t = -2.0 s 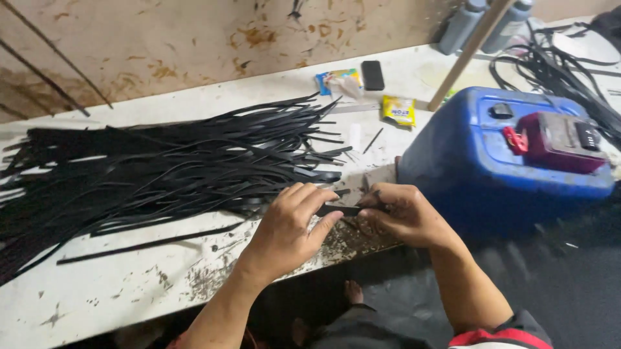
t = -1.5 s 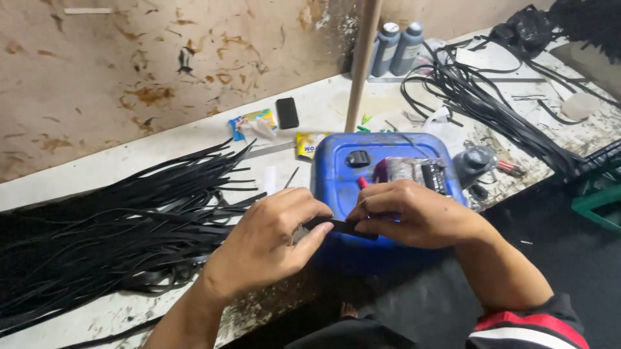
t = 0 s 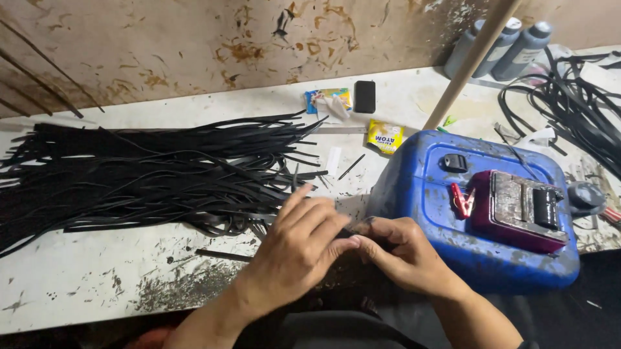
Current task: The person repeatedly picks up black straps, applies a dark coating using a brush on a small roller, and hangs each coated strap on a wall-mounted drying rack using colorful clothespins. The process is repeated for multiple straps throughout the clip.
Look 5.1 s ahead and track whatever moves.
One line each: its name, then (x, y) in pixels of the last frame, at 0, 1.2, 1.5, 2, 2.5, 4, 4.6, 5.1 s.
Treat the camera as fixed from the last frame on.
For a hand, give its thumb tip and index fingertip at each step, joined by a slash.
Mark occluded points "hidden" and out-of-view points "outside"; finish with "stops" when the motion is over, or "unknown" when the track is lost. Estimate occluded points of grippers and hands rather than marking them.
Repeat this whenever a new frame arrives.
black strap: (345, 234) (377, 246) (384, 247) (409, 240) (516, 213) (450, 140) (565, 188) (509, 190)
left hand: (350, 239)/(340, 218) (376, 250)/(378, 233) (381, 256)/(385, 235) (381, 242)/(378, 232) (505, 221)/(495, 211) (555, 182)/(561, 186) (535, 194)/(554, 185) (503, 187)/(498, 182)
right hand: (356, 241)/(363, 256) (399, 253)/(398, 254) (407, 258)/(406, 258) (459, 267)/(461, 268) (533, 230)/(548, 234) (548, 201)/(544, 206) (538, 205)/(545, 205) (534, 203)/(533, 202)

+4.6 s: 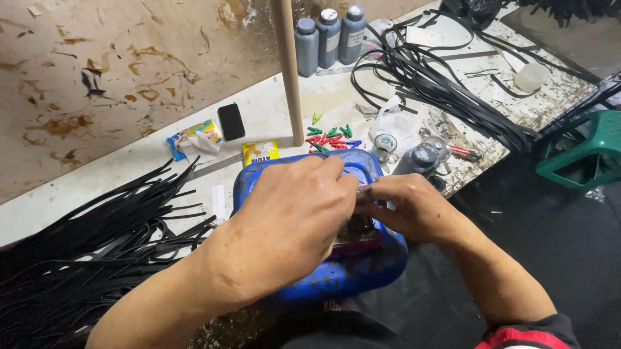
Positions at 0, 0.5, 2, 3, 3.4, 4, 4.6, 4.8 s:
black strap: (361, 195) (319, 214) (252, 215) (255, 215) (259, 218) (355, 214) (356, 214) (365, 212)
left hand: (328, 218)/(338, 206) (300, 222)/(294, 220) (336, 216)/(339, 219) stops
right hand: (357, 210)/(363, 208) (352, 211)/(353, 209) (380, 204)/(389, 208) (374, 209)/(373, 213) (371, 211)/(374, 215) (389, 211)/(395, 213) (369, 212)/(371, 216) (384, 213)/(389, 216)

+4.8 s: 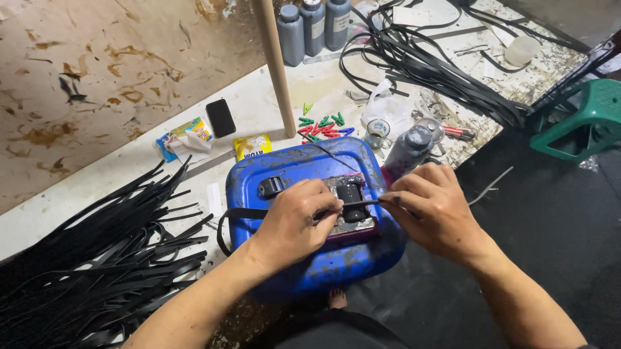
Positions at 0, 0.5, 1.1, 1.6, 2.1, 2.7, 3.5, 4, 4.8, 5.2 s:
black strap: (360, 203) (351, 205) (362, 203) (354, 205) (366, 205) (355, 207) (356, 205) (372, 205) stops
right hand: (379, 202)/(384, 205) (363, 203)/(368, 207) (379, 203)/(384, 207) (367, 203)/(369, 207) (381, 203)/(385, 208) (370, 206)/(375, 208) (366, 203)/(374, 208) (385, 205)/(393, 208) (387, 204)/(392, 203) (380, 205)/(386, 204)

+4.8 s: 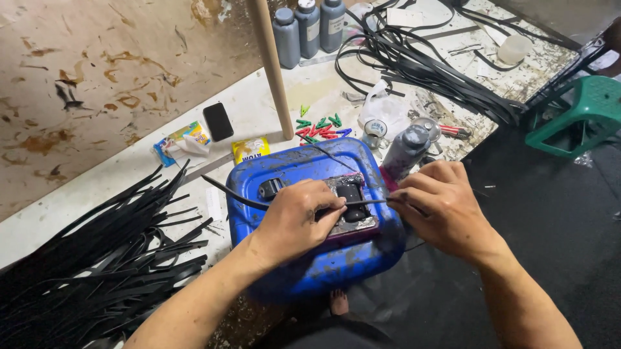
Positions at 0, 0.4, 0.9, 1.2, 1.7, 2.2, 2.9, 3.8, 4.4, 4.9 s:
black strap: (372, 202) (367, 202) (353, 203) (354, 203) (362, 203) (364, 203) (387, 200) (401, 194) (406, 196) (413, 225)
left hand: (339, 210)/(343, 210) (339, 210)/(342, 209) (340, 209)/(343, 209) (341, 208)/(343, 208) (341, 210)/(344, 209) (332, 211)/(332, 214) (339, 207)/(341, 211) (363, 199)/(366, 200) (373, 198)/(372, 201) (379, 227)/(381, 219)
right hand: (386, 204)/(391, 202) (380, 205)/(385, 204) (365, 204)/(370, 205) (366, 205)/(372, 203) (374, 202)/(382, 204) (383, 198)/(384, 201) (408, 195)/(429, 203) (422, 200)/(451, 209) (428, 206)/(455, 219) (440, 239)/(451, 246)

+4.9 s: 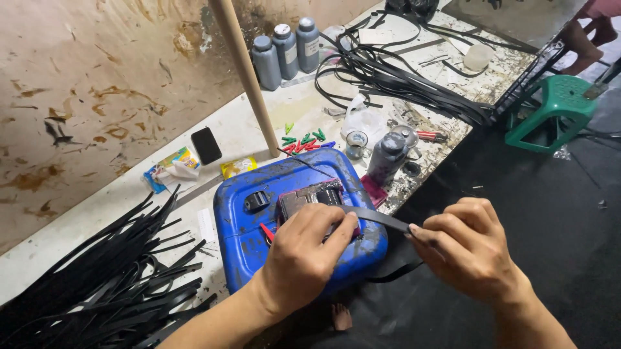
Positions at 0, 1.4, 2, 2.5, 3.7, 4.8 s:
black strap: (383, 219) (252, 346) outside outside outside outside
left hand: (350, 222)/(352, 215) outside outside outside outside outside
right hand: (410, 231)/(421, 236) outside outside outside outside outside

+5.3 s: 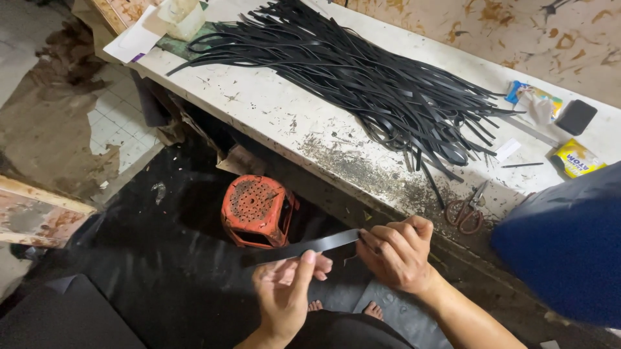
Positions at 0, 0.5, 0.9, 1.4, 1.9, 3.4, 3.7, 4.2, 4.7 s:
black strap: (315, 246) (308, 258) (306, 259) (303, 260) (297, 263) (271, 279) (275, 277) (277, 271) (257, 266)
left hand: (316, 254)/(329, 266) (321, 262)/(335, 272) (326, 260)/(341, 276) (311, 261)/(325, 280) (310, 263)/(324, 285) (278, 285)/(290, 293) (272, 287)/(284, 302) (260, 291)/(257, 306) (234, 290)/(233, 304)
right hand: (355, 235)/(364, 238) (350, 246)/(359, 249) (347, 252)/(357, 254) (348, 250)/(358, 252) (352, 265)/(347, 280) (337, 252)/(333, 261) (349, 245)/(346, 255) (381, 226)/(383, 232) (366, 218)/(371, 226)

